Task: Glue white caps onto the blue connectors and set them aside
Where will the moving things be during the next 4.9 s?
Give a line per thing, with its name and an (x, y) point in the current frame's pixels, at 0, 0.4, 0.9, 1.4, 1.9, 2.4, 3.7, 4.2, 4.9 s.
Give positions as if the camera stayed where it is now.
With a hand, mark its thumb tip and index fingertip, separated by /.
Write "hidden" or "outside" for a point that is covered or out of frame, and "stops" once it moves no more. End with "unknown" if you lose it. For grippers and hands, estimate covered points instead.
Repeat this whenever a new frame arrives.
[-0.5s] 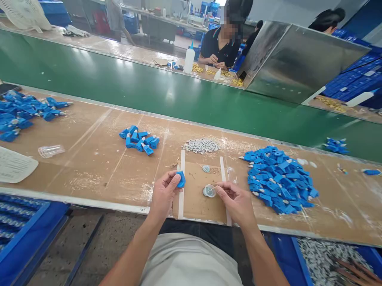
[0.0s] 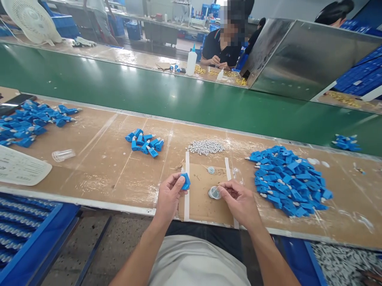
blue connector with white tip: (185, 181) (185, 181) (190, 182) (217, 191) (217, 191) (217, 192) hidden hidden (209, 190)
thin wooden glue stick: (218, 188) (218, 190) (218, 190) (238, 183) (229, 183) (226, 184) hidden hidden hidden
left hand: (185, 178)/(187, 176) (184, 178)/(187, 177) (189, 177)/(192, 183) (214, 183)/(220, 191) (214, 184)/(218, 193) (215, 184)/(219, 194) unknown
right hand: (219, 187)/(218, 189) (219, 187)/(216, 188) (220, 189)/(219, 192) (246, 181)/(245, 181) (236, 183)/(236, 181) (232, 186)/(231, 184) (188, 147)/(186, 150) (186, 144)/(185, 146) (235, 185)/(233, 183)

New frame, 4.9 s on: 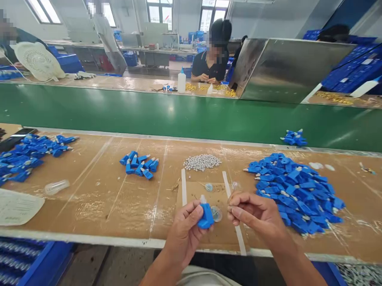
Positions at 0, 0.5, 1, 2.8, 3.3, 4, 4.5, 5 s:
blue connector with white tip: (205, 214) (206, 215) (203, 216) (108, 172) hidden hidden hidden hidden
bunch of blue connectors: (294, 138) (294, 138) (294, 138) (294, 138) (294, 138) (294, 138) (294, 138) (238, 136)
small white cap: (229, 209) (217, 207) (207, 208) hidden hidden hidden hidden hidden
left hand: (201, 204)/(205, 207) (204, 209)/(208, 206) (200, 211)/(205, 208) (113, 165)/(112, 172) (143, 186)/(129, 159) (156, 177)/(157, 166) (162, 163)/(166, 152) (204, 179)/(205, 172)
right hand: (232, 206)/(230, 204) (219, 209)/(218, 208) (209, 209)/(208, 210) unknown

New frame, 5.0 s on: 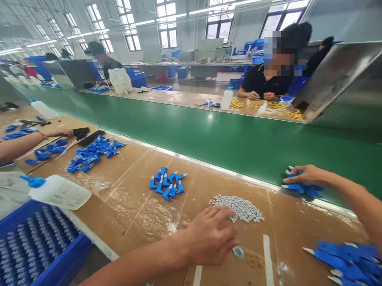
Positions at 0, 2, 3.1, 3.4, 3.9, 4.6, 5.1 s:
blue connector with white tip: hidden (328, 241) (260, 262) (233, 270) (210, 257) (206, 251) (205, 251)
thin wooden glue stick: (230, 235) (230, 235) (230, 235) (238, 250) (255, 281) outside outside
right hand: (282, 169)/(299, 174) (315, 246)/(313, 238) (375, 209)/outside (361, 235)/(353, 232) (260, 283)/(257, 275) outside outside

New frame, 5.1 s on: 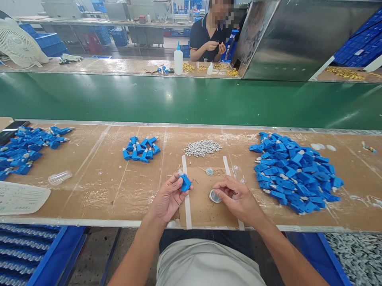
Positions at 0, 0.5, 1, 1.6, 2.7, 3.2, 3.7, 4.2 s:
blue connector with white tip: (184, 182) (190, 185) (212, 194) (214, 195) (189, 189) (182, 195) (186, 190) (190, 183)
thin wooden glue stick: (217, 191) (219, 192) (233, 186) (224, 187) (221, 192) hidden hidden hidden
left hand: (183, 180)/(182, 176) (189, 182)/(194, 180) (209, 187)/(218, 191) (212, 189)/(223, 192) (188, 186)/(194, 186) (179, 191)/(185, 189) (179, 187)/(183, 187) (190, 184)/(191, 184)
right hand: (215, 190)/(214, 192) (222, 191)/(222, 196) (243, 182)/(242, 183) (234, 185)/(231, 186) (226, 190)/(223, 191) (190, 161)/(189, 167) (187, 159)/(184, 161) (222, 171)/(217, 174)

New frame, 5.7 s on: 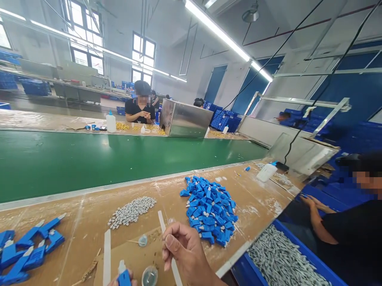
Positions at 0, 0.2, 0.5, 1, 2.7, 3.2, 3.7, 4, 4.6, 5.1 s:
blue connector with white tip: hidden hidden hidden hidden hidden hidden (164, 256) (132, 279) outside outside
thin wooden glue stick: hidden hidden hidden hidden hidden hidden hidden hidden outside (156, 276)
right hand: (166, 240)/(162, 245) (160, 261)/(158, 262) (150, 282)/(149, 282) outside (192, 202)/(191, 206) unknown

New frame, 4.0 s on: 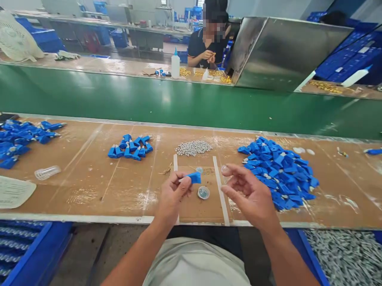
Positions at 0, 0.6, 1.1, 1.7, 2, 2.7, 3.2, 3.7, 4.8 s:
blue connector with white tip: (193, 178) (181, 188) (190, 191) (195, 196) (194, 197) (184, 195) (177, 198) (175, 197) (188, 189)
thin wooden glue stick: hidden (203, 190) (211, 184) (200, 186) (198, 186) (205, 188) (187, 167) (187, 167) hidden
small white cap: hidden hidden hidden hidden hidden hidden hidden (188, 152) (192, 182)
left hand: (192, 178)/(191, 179) (180, 185)/(184, 179) (189, 185)/(197, 185) (194, 190)/(204, 192) (193, 190)/(204, 191) (183, 190)/(192, 189) (177, 192)/(185, 191) (175, 189)/(182, 189) (186, 185)/(193, 177)
right hand: (217, 187)/(219, 169) (205, 190)/(202, 191) (221, 180)/(219, 181) (213, 186)/(210, 185) (210, 188)/(206, 188) (214, 189)/(212, 185) (194, 155)/(192, 159) (191, 156)/(191, 157) (193, 183)/(192, 185)

